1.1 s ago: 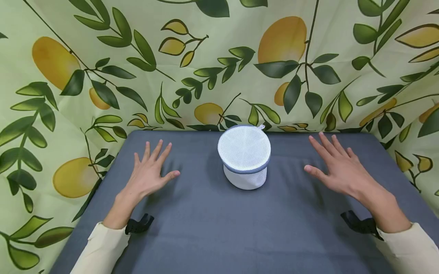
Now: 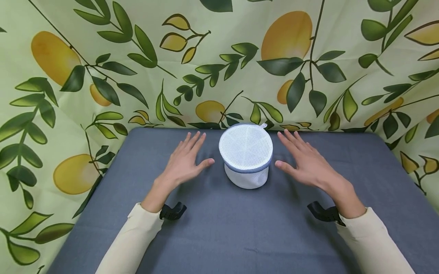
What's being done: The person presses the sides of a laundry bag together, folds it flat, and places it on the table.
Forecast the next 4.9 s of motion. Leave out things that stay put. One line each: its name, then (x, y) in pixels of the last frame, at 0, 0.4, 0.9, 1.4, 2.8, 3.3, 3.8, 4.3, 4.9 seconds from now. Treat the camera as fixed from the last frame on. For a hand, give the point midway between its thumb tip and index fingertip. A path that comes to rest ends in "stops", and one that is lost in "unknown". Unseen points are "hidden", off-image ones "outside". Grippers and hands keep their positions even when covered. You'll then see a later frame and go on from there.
left hand: (211, 146) (217, 148) (226, 148) (227, 145) (221, 148) (223, 151) stops
right hand: (281, 149) (278, 147) (276, 143) (272, 144) (271, 151) stops

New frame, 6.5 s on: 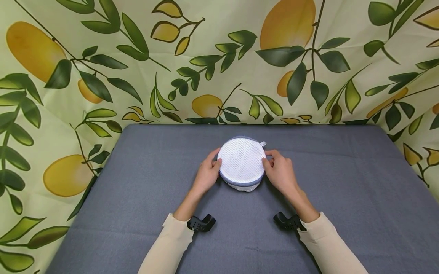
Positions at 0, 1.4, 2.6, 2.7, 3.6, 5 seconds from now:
left hand: (223, 155) (223, 156) (236, 160) (238, 163) (239, 167) (238, 179)
right hand: (267, 157) (267, 161) (251, 164) (250, 165) (249, 168) (252, 178)

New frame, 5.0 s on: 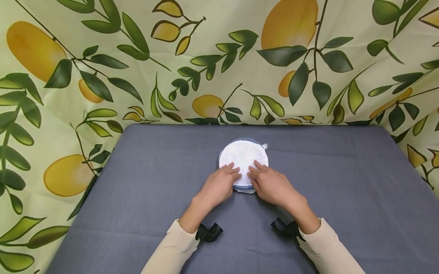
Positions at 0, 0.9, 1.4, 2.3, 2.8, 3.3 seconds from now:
left hand: (238, 180) (244, 164) stops
right hand: (253, 179) (252, 161) (252, 162) stops

